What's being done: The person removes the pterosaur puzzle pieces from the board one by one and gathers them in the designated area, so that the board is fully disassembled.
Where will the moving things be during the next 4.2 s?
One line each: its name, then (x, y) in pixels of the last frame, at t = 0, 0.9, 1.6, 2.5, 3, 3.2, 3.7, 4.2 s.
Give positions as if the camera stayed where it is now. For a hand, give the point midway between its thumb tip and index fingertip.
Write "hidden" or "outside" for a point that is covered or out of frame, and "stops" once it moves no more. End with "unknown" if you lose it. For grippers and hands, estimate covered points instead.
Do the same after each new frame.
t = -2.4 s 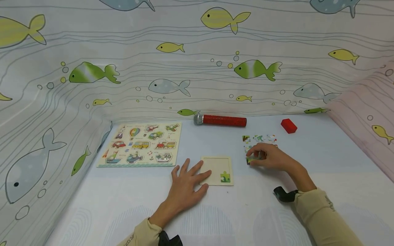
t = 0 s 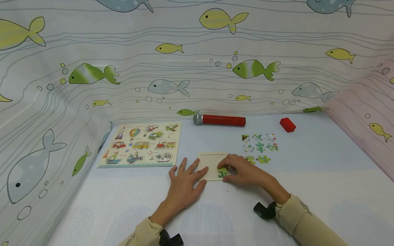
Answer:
green jigsaw puzzle piece: (222, 173) (228, 170) (251, 155) (276, 158) stops
right hand: (217, 176) (223, 174) (247, 158) (270, 161) (272, 161) (271, 161) (271, 158) (272, 158)

